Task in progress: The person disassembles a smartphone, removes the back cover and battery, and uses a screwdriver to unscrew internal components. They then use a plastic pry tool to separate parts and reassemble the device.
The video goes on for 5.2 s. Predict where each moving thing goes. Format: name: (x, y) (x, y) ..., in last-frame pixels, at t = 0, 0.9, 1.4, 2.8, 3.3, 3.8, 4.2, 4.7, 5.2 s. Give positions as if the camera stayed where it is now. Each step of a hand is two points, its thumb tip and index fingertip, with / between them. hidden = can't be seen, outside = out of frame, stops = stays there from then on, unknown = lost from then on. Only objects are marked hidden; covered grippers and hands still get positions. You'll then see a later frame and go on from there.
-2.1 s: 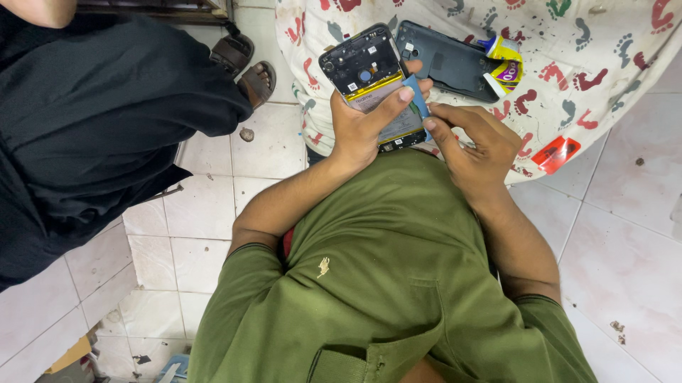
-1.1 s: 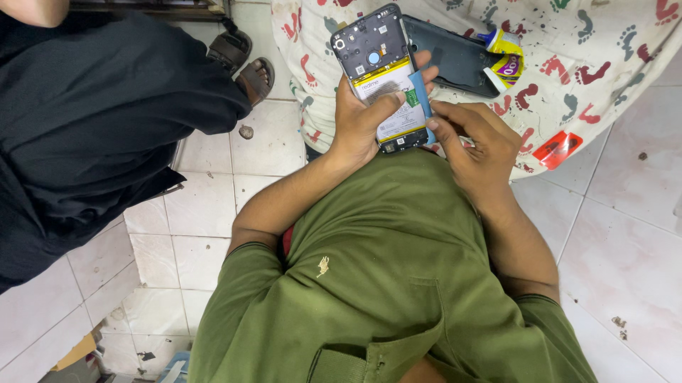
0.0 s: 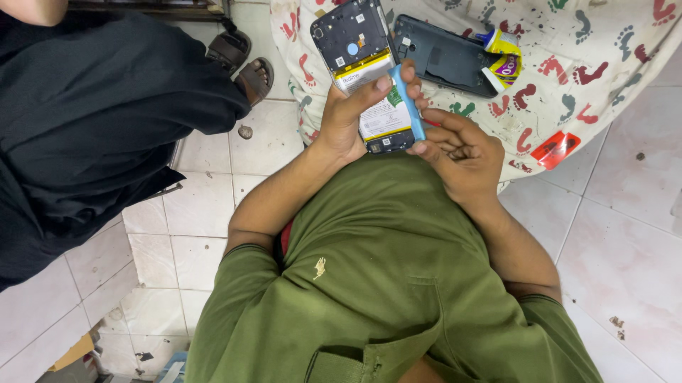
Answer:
smartphone with exposed battery: (368, 77) (316, 132) (339, 132) (375, 60) (372, 72) (381, 84) (372, 84) (373, 71) (378, 73)
light blue plastic strip: (408, 102) (369, 170) (385, 172) (431, 63) (424, 104) (434, 94) (427, 95) (416, 106) (422, 107)
left hand: (386, 83)/(399, 64) (328, 165)/(328, 140) (348, 171)/(348, 149) (334, 48)/(399, 2) (389, 86)/(381, 6) (399, 105)/(388, 26) (397, 90)/(378, 29) (383, 68)/(384, 24) (379, 68)/(393, 52)
right hand: (420, 145)/(425, 115) (395, 185)/(401, 158) (395, 186)/(411, 159) (470, 93)/(432, 77) (452, 119)/(458, 112) (481, 102)/(462, 105) (465, 112)/(456, 108) (429, 148)/(435, 118) (421, 148)/(445, 114)

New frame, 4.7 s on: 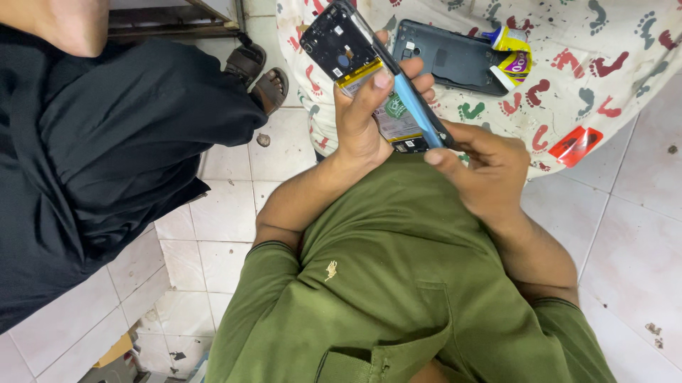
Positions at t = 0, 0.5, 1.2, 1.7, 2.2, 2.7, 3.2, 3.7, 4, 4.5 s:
smartphone with exposed battery: (375, 80) (379, 81) (450, 119) (452, 178) (443, 162) (461, 138) (460, 163) (474, 183) (477, 192) (465, 164)
light blue plastic strip: (419, 111) (424, 112) (483, 118) (439, 178) (440, 160) (472, 112) (486, 161) (500, 213) (504, 222) (475, 208)
left hand: (384, 76)/(385, 34) (380, 76)/(394, 60) (329, 87)/(414, 95) (441, 190)/(456, 169) (425, 164)/(428, 150) (444, 129)/(448, 127) (447, 163)/(460, 149) (446, 192)/(461, 162) (449, 201)/(458, 175) (436, 173)/(445, 165)
right hand: (433, 151)/(439, 121) (425, 152)/(447, 118) (515, 125)/(524, 115) (449, 184)/(515, 168) (438, 170)/(481, 134) (472, 115)/(477, 105) (492, 157)/(505, 150) (511, 231)/(541, 217) (512, 234)/(547, 220) (461, 206)/(495, 202)

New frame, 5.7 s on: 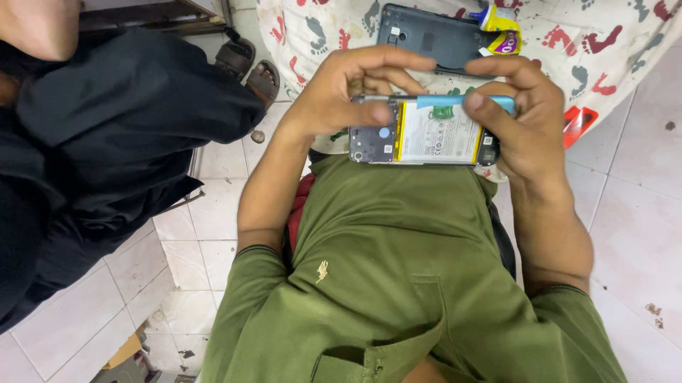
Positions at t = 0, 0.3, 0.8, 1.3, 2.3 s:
smartphone with exposed battery: (429, 130) (415, 107) (420, 94) (427, 100) (427, 107)
left hand: (380, 111)/(428, 70) (382, 98)/(421, 53) (389, 32)/(436, 23) (384, 23)/(445, 21) (390, 39)/(447, 41)
right hand: (473, 102)/(477, 76) (454, 104)/(430, 90) (443, 119)/(417, 88) (449, 105)/(422, 90) (470, 84)/(430, 78)

